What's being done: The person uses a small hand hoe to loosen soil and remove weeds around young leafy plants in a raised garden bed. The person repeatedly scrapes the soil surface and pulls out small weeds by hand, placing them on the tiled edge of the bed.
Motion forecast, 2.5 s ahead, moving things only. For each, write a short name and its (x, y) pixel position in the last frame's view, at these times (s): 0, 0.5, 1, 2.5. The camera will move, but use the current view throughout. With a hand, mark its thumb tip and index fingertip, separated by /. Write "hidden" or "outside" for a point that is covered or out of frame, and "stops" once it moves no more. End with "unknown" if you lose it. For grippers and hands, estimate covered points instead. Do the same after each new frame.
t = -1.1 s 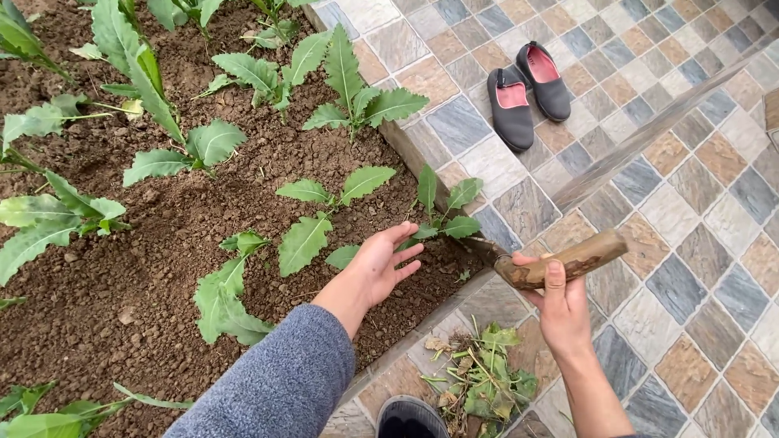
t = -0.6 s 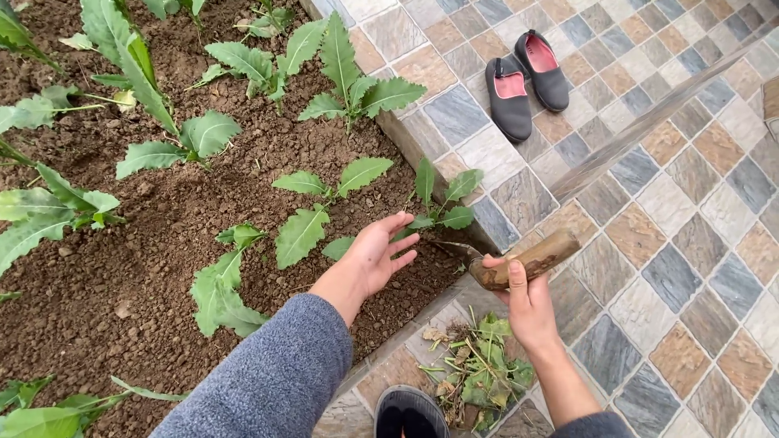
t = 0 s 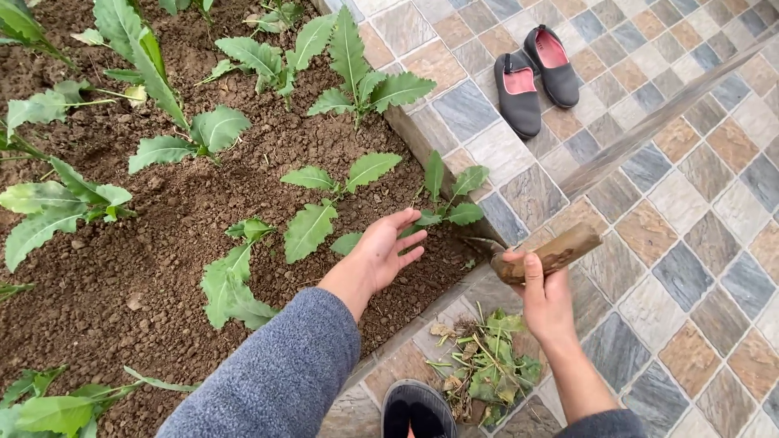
left hand: (411, 208)/(418, 213) (410, 214)/(422, 212) (418, 212)/(422, 216) (421, 218)/(443, 215)
right hand: (534, 257)/(531, 251) (532, 273)/(509, 265) (533, 259)/(523, 257) (531, 253)/(508, 258)

